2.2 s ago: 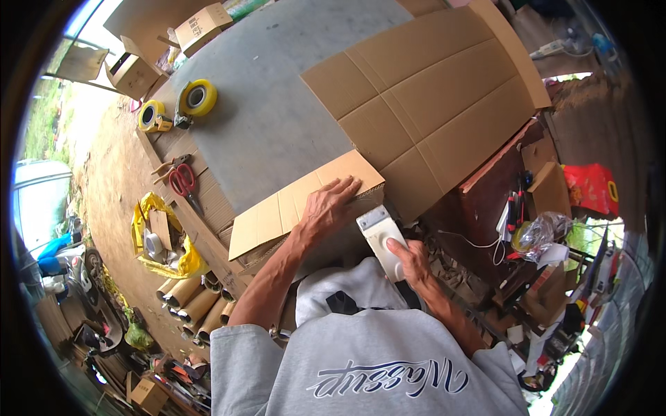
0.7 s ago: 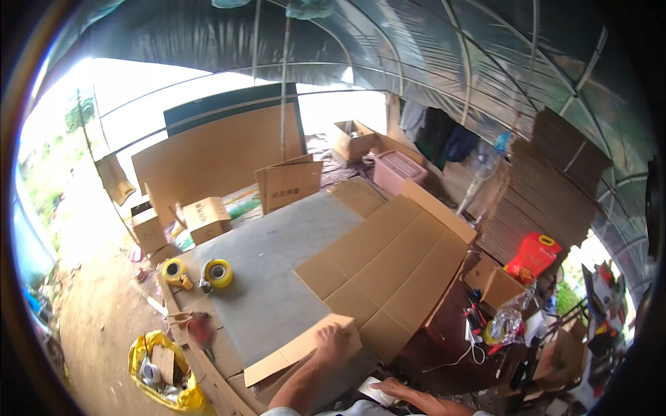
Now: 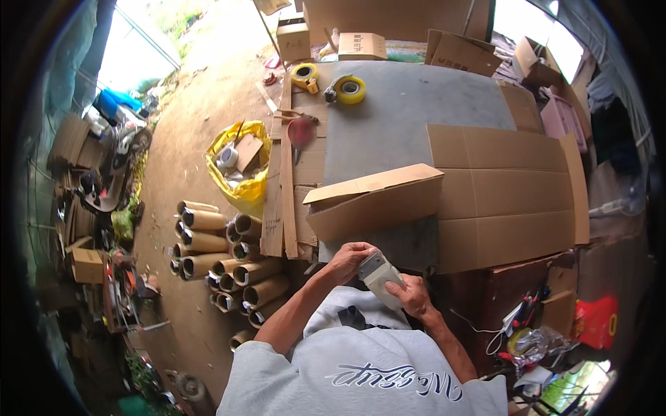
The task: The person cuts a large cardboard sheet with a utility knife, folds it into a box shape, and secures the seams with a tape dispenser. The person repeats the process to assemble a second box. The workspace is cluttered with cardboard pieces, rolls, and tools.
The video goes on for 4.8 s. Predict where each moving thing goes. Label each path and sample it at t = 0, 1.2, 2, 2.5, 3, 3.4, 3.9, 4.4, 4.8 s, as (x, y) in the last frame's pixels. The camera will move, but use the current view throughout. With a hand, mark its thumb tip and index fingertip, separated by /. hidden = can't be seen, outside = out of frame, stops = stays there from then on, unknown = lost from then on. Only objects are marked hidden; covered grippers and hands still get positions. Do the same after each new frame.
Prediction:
long folded cardboard box: (375, 202) (369, 191) (374, 191) (375, 192) (367, 186) (369, 190) (370, 194) (374, 197) (377, 197)
white tape dispenser: (382, 279) (326, 240) (325, 239) (328, 239) (328, 236) (324, 240) (332, 267) (336, 262) (336, 259)
left hand: (374, 248)/(380, 252) (326, 199)/(326, 195) (330, 194)/(330, 192) (334, 201)/(333, 198) (318, 229)/(332, 202) (326, 223)/(332, 202) (326, 224)/(333, 203) (317, 223)/(332, 202) (336, 227)/(334, 200)
right hand: (387, 284)/(389, 284) (329, 234)/(327, 252) (329, 232)/(326, 250) (331, 231)/(329, 250) (331, 230)/(328, 251) (328, 233)/(326, 252) (334, 262)/(332, 278) (337, 254)/(345, 273) (336, 251)/(345, 270)

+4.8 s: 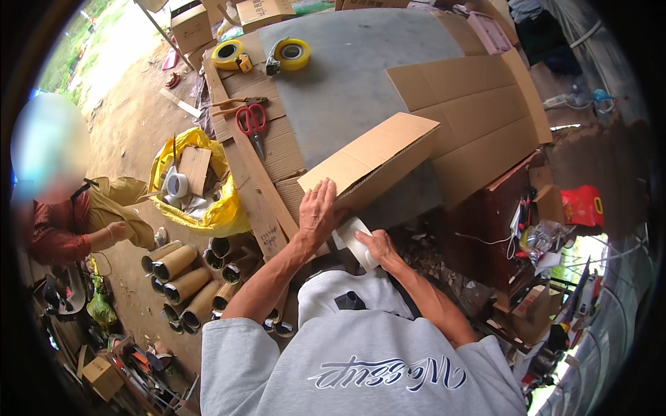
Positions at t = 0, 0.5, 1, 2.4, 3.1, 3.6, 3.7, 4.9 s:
long folded cardboard box: (373, 162) (373, 161) (373, 161) (364, 152) (364, 152) (366, 150) (369, 151) (376, 149)
white tape dispenser: (357, 241) (355, 239) (360, 256) (396, 260) (337, 245) (338, 241) (338, 240) (402, 212)
left hand: (344, 209)/(332, 183) (340, 207)/(330, 183) (348, 196)/(336, 179) (380, 233)/(378, 234) (327, 183)/(326, 184) (335, 175)/(318, 155) (348, 181)/(331, 159) (354, 215)/(354, 168)
right hand: (355, 234)/(368, 246) (347, 229)/(363, 236) (360, 250)/(370, 263) (401, 270)/(410, 267) (331, 252)/(345, 259) (329, 249)/(343, 256) (331, 249)/(344, 256) (400, 226)/(407, 221)

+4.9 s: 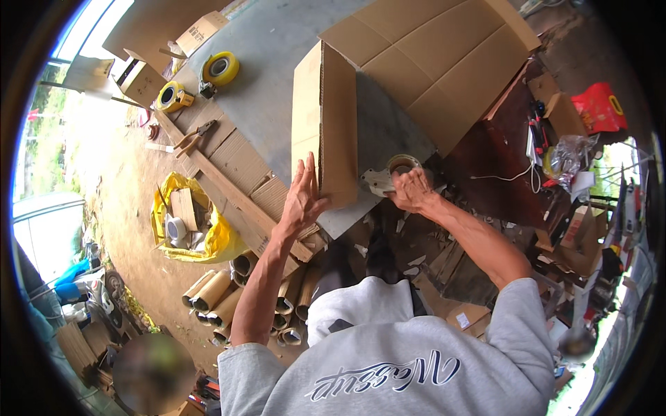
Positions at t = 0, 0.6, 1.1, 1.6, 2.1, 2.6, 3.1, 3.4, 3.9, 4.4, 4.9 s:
long folded cardboard box: (325, 125) (324, 124) (324, 127) (326, 130) (329, 129) (330, 125) (315, 131) (324, 125) (353, 134) (348, 137) (348, 137)
white tape dispenser: (389, 178) (388, 192) (389, 202) (397, 228) (422, 249) (426, 239) (426, 245) (427, 231) (412, 235) (362, 260) (335, 266)
left hand: (329, 202)/(310, 154) (333, 195)/(312, 152) (295, 195)/(297, 200) (353, 223)/(354, 209) (350, 158)/(355, 151) (349, 185)/(349, 166) (286, 205)/(297, 211) (288, 181)/(298, 177) (331, 201)/(329, 195) (336, 232)/(347, 235) (320, 241)/(323, 245)
right hand: (392, 194)/(398, 186) (377, 198)/(380, 199) (384, 198)/(398, 210) (402, 227)/(394, 237) (427, 247)/(413, 256) (431, 239)/(419, 249) (432, 244)/(420, 251) (431, 232)/(421, 238) (415, 238)/(412, 244) (367, 274)/(380, 261) (338, 276)/(351, 270)

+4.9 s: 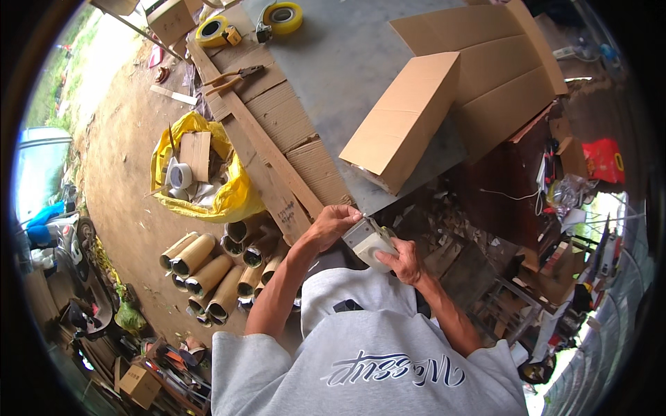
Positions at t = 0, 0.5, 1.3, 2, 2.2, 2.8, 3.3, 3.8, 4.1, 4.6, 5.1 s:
long folded cardboard box: (404, 123) (404, 123) (410, 117) (417, 123) (421, 124) (419, 117) (417, 115) (413, 112) (412, 113) (398, 112) (425, 124)
white tape dispenser: (371, 242) (359, 221) (362, 204) (386, 214) (421, 219) (431, 188) (423, 199) (422, 199) (435, 187) (409, 206) (386, 198)
left hand: (360, 214)/(361, 219) (337, 166)/(335, 167) (374, 132)/(364, 117) (383, 173)/(382, 124) (381, 174)/(380, 125) (383, 179)/(386, 130) (389, 179)/(395, 135) (399, 176)/(397, 133) (398, 173)/(393, 133) (345, 138)/(346, 148) (366, 142)/(363, 148)
right hand: (377, 253)/(384, 249) (358, 227)/(371, 230) (352, 215)/(367, 220) (370, 225)/(386, 229) (406, 227)/(426, 218) (418, 193)/(431, 196) (405, 196)/(409, 204) (405, 193)/(407, 199) (425, 176)/(429, 187) (410, 198)/(412, 215) (384, 204)/(389, 205)

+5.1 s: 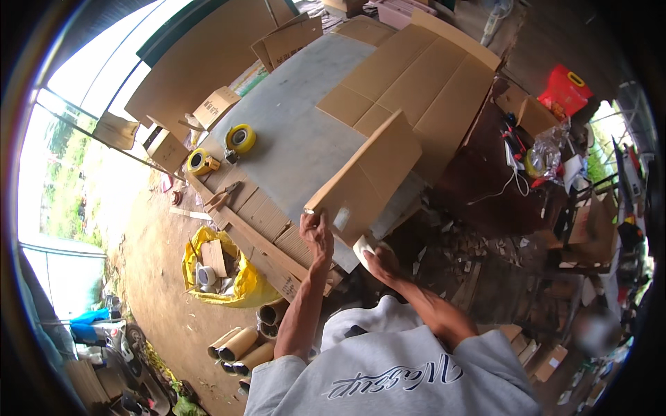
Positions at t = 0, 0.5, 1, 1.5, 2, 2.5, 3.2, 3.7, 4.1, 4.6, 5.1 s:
long folded cardboard box: (364, 179) (345, 197) (343, 189) (343, 189) (343, 189) (344, 189) (347, 189) (346, 187) (345, 185) (343, 184) (349, 183)
white tape dispenser: (367, 252) (414, 243) (370, 278) (333, 275) (334, 270) (340, 267) (370, 267) (399, 239) (390, 239) (389, 243) (395, 238)
left hand: (318, 215)/(318, 221) (335, 260)/(333, 254) (342, 260)/(353, 260) (316, 251)/(320, 256) (309, 225)/(312, 225) (323, 217)/(312, 210) (336, 240)/(317, 204) (339, 242)/(317, 207) (346, 240)/(346, 211) (347, 259)/(356, 242) (359, 258)/(365, 245)
right hand: (366, 257)/(374, 257) (414, 247)/(421, 256) (373, 290)/(385, 280) (334, 283)/(351, 282) (328, 283)/(345, 282) (335, 281)/(350, 280) (363, 283)/(374, 277) (395, 251)/(403, 241) (377, 248)/(385, 243) (377, 250)/(380, 250) (383, 238)/(386, 242)

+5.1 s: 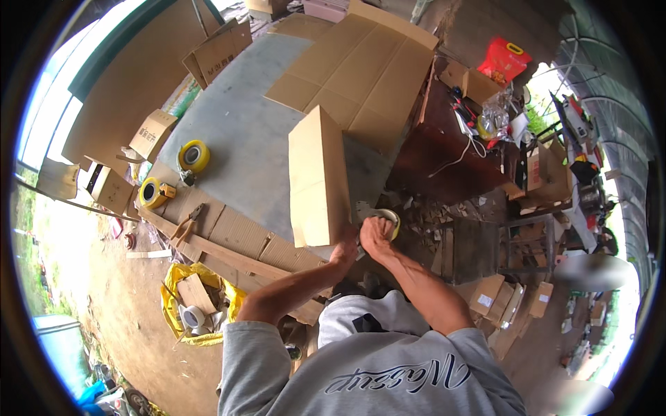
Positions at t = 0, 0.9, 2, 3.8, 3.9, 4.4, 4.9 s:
white tape dispenser: (379, 222) (388, 214) (388, 238) (331, 242) (331, 243) (336, 251) (372, 258)
left hand: (347, 250)/(349, 237) (281, 230)/(284, 226) (356, 227)/(361, 231) (280, 223)/(275, 222) (278, 224)/(273, 223) (310, 205)/(295, 214) (290, 195)/(284, 211)
right hand: (367, 224)/(370, 227) (392, 217)/(391, 219) (398, 240)/(392, 237) (340, 241)/(342, 245) (339, 242)/(341, 246) (338, 248)/(335, 247) (377, 256)/(379, 258)

